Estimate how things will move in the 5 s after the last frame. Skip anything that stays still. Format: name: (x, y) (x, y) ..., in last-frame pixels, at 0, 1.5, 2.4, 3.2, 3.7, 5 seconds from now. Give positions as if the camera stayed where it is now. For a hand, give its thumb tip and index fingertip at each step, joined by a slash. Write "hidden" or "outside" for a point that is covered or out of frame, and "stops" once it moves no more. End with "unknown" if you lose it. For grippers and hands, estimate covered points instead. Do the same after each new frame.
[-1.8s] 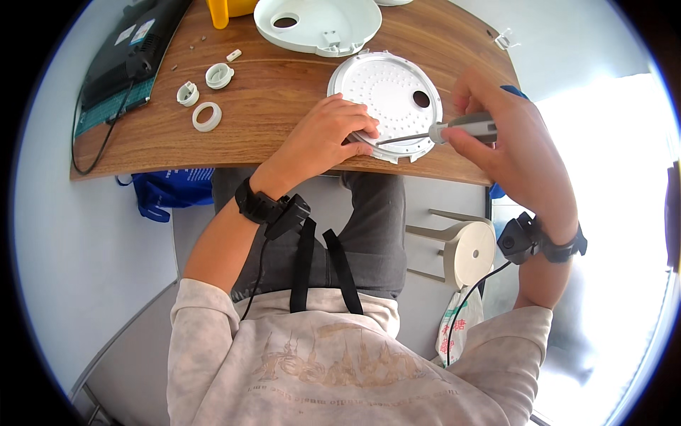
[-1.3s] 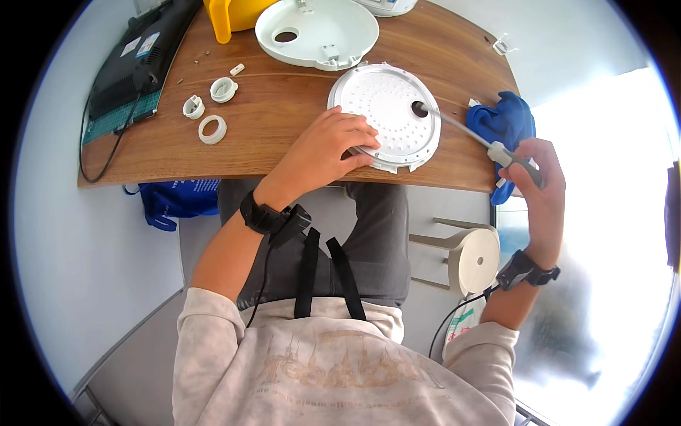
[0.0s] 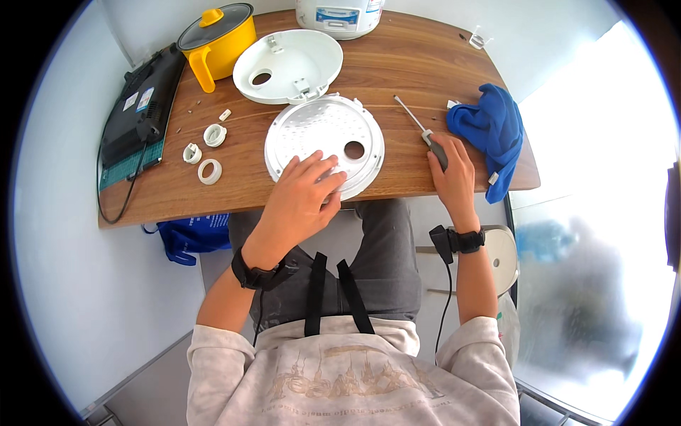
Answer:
round dimpled metal inner lid with white rim: (325, 146) (309, 163) (309, 154) stops
left hand: (333, 192)/(340, 179) (307, 216)/(311, 205) (295, 200)/(297, 195) (307, 199)/(312, 191) stops
right hand: (433, 154)/(435, 137) (441, 125)/(439, 121) (441, 120)/(439, 119) (370, 165)/(368, 160) (335, 188)/(332, 185) (330, 192)/(332, 189)

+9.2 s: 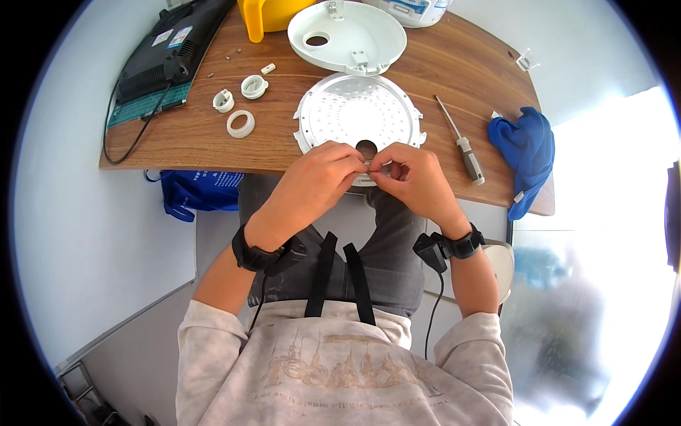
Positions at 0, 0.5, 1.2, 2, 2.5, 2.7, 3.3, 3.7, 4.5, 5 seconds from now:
grey-handled screwdriver: (461, 141) (461, 141) (461, 141) (461, 141) (461, 141) (461, 141) (487, 146) (455, 196) (430, 202) (429, 191)
left hand: (353, 179)/(361, 170) (357, 177)/(363, 167) (366, 173)/(364, 167) stops
right hand: (376, 177)/(376, 171) (377, 174)/(378, 167) (374, 175)/(381, 166) (373, 177)/(383, 165) (445, 156)/(452, 144) (474, 165)/(492, 148) (500, 162)/(511, 153) (476, 216)/(494, 197) (449, 231)/(461, 204) (448, 207)/(459, 180)

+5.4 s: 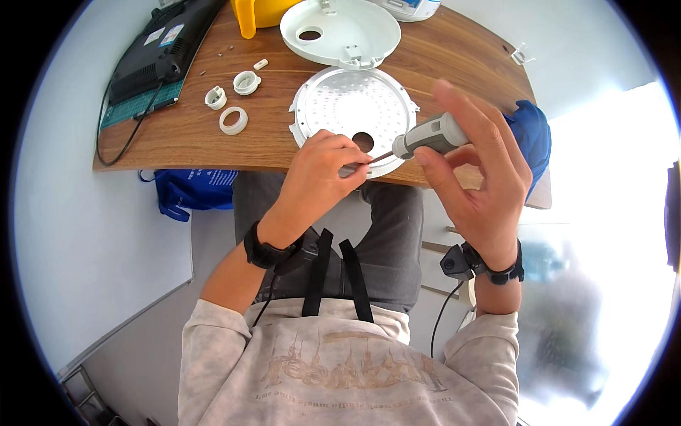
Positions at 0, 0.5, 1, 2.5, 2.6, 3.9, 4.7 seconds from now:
right hand: (421, 149)/(439, 99) (464, 131)/(464, 90) (460, 144)/(466, 106) (452, 145)/(457, 115) (454, 142)/(457, 112) (442, 150)/(452, 118) (434, 143)/(442, 103)

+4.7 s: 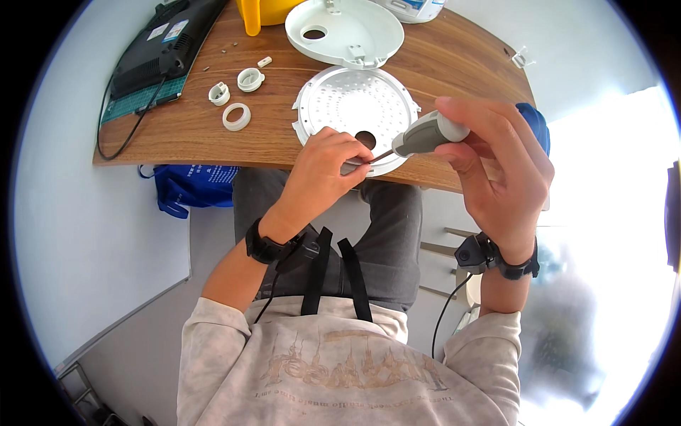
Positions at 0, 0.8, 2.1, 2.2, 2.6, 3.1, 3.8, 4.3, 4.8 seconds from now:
left hand: (366, 169)/(365, 159) (368, 168)/(365, 160) (358, 144)/(374, 130) (374, 146)/(388, 121) (412, 157)/(411, 125) (391, 140)/(405, 107) (389, 154)/(415, 129) (363, 157)/(369, 144) (353, 161)/(356, 157)
right hand: (435, 140)/(444, 102) (403, 126)/(426, 105) (392, 103)/(453, 127) (390, 101)/(451, 126) (406, 107)/(449, 123) (434, 121)/(432, 85) (406, 119)/(438, 112) (424, 134)/(426, 100) (410, 92)/(426, 83)

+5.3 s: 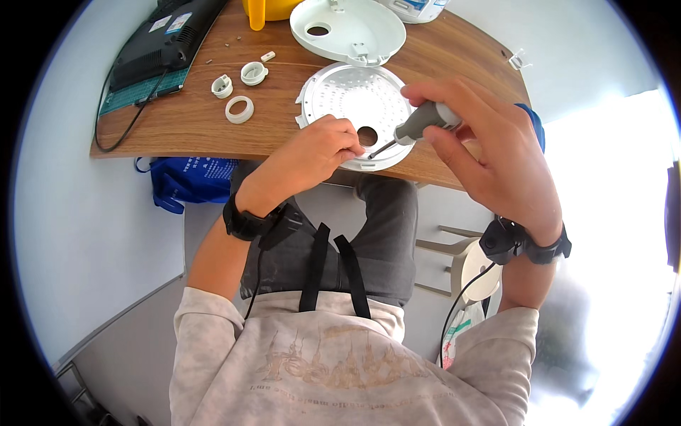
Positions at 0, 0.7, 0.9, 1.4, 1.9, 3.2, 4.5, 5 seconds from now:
right hand: (429, 137)/(416, 99) (411, 121)/(423, 101) (432, 128)/(426, 97) (415, 121)/(446, 102) (425, 128)/(419, 95) (425, 120)/(418, 99) (418, 141)/(433, 116) (422, 135)/(439, 113)

